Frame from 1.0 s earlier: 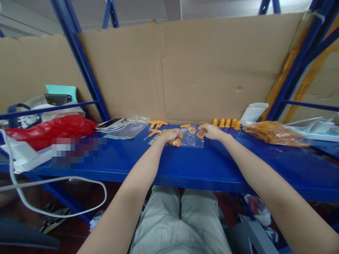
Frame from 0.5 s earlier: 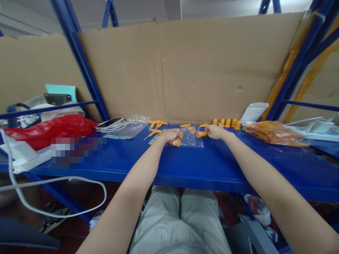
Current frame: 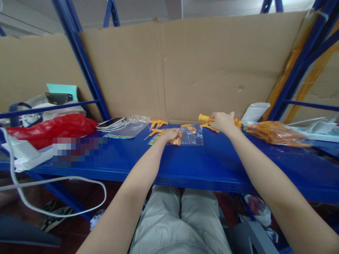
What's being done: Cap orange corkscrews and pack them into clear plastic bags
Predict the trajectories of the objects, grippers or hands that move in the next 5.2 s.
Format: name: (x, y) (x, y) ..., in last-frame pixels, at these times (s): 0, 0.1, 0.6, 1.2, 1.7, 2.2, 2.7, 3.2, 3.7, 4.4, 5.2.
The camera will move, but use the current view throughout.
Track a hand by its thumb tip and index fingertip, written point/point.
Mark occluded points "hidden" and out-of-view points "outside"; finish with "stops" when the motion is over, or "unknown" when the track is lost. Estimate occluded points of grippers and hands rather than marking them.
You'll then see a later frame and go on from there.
capped orange corkscrew: (209, 119) (209, 123) (196, 132) (196, 132) (194, 134) (192, 134) (190, 134) (189, 134) (186, 134) (184, 134) (183, 134)
left hand: (177, 128)/(178, 131) (177, 128)/(177, 131) (177, 128)/(177, 131) (181, 127)/(182, 129) (184, 131)/(186, 130) (184, 132)/(186, 129) (183, 133)/(184, 128) (186, 134)/(188, 130) (187, 137)/(188, 126) (181, 130)/(183, 126) (186, 123)/(189, 125)
right hand: (211, 122)/(211, 121) (212, 125)/(212, 124) (200, 133)/(199, 134) (197, 134)/(200, 136) (194, 134)/(193, 134) (197, 134)/(199, 132) (194, 132)/(195, 138) (194, 132)/(196, 134) (191, 134)/(192, 135) (186, 137)/(185, 138) (186, 134)/(185, 136)

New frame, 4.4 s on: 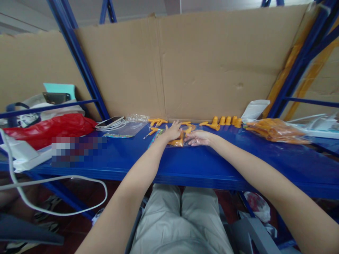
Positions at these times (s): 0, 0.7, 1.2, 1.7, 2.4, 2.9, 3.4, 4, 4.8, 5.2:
capped orange corkscrew: (212, 126) (212, 126) (212, 126) (212, 126) (212, 126) (212, 126) (212, 126) (208, 133) (201, 134) (200, 135)
left hand: (181, 129)/(183, 124) (185, 121)/(188, 123) (173, 124)/(173, 127) (176, 134)/(175, 139) (178, 135)/(176, 139) (178, 135)/(176, 139) (178, 133)/(177, 134) (177, 130)/(177, 133) (181, 133)/(184, 135) (181, 132)/(185, 132)
right hand: (186, 135)/(185, 136) (185, 132)/(184, 134) (186, 133)/(185, 133) (184, 134)/(186, 134) (187, 137)/(186, 128) (191, 132)/(188, 128) (213, 129)/(211, 125) (208, 138)/(206, 137) (200, 138)/(200, 139) (202, 138)/(204, 139)

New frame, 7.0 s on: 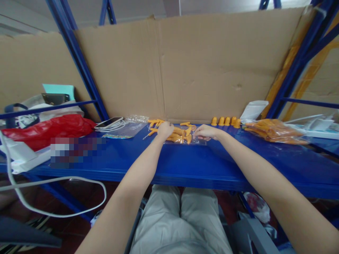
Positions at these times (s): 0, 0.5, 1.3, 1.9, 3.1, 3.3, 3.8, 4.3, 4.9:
capped orange corkscrew: (189, 126) (189, 126) (193, 129) (203, 134) (201, 132) (203, 136) (198, 132) (194, 133) (190, 134)
left hand: (171, 124)/(170, 127) (176, 129)/(177, 132) (174, 130)/(172, 130) (173, 130)/(172, 130) (169, 126)/(165, 125) (170, 126)/(165, 126) (169, 125)/(166, 125) (169, 123)/(170, 125) (173, 125)/(173, 127)
right hand: (193, 135)/(195, 138) (207, 127)/(203, 126) (196, 131)/(196, 128) (197, 134)/(199, 136) (206, 135)/(208, 136) (207, 137)/(209, 138) (199, 135)/(200, 136) (193, 136)/(193, 137) (196, 131)/(193, 128)

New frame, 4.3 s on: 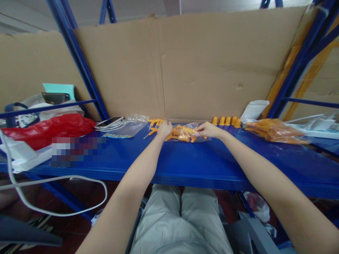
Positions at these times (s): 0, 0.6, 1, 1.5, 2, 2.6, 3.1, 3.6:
clear plastic bag with colorful printed edge: (184, 133) (188, 134) (188, 134) (189, 134) (191, 139) (194, 139) (191, 141) (191, 143)
left hand: (169, 122)/(170, 125) (173, 125)/(173, 126) (177, 127)/(176, 126) (178, 128)/(181, 127) (182, 126)/(180, 130) (181, 127)/(182, 130) (178, 128)/(176, 127) (176, 132)/(176, 129)
right hand: (194, 135)/(193, 137) (196, 131)/(194, 127) (200, 131)/(196, 129) (198, 131)/(201, 133) (207, 122)/(208, 125) (202, 127)/(205, 128) (201, 127)/(202, 127) (202, 131)/(201, 128)

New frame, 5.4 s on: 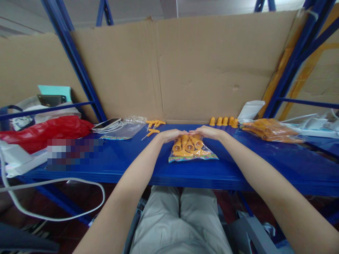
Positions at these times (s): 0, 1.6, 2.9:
right hand: (192, 131)/(190, 135) (198, 121)/(190, 123) (197, 130)/(203, 136)

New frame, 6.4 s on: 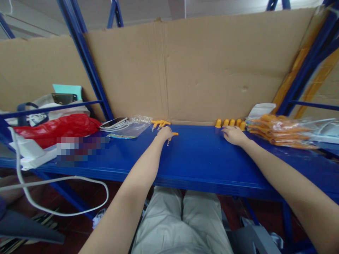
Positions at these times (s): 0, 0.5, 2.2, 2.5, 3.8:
orange T-handle corkscrew with bare spiral: (171, 137) (181, 137) (184, 136) (185, 136) (187, 137)
left hand: (176, 134)/(171, 133) (178, 132)/(176, 128) (183, 137)/(185, 135) (183, 137)/(185, 135) (184, 138)/(183, 138)
right hand: (224, 132)/(221, 131) (224, 134)/(220, 133) (240, 125)/(239, 122) (239, 123)/(237, 121) unknown

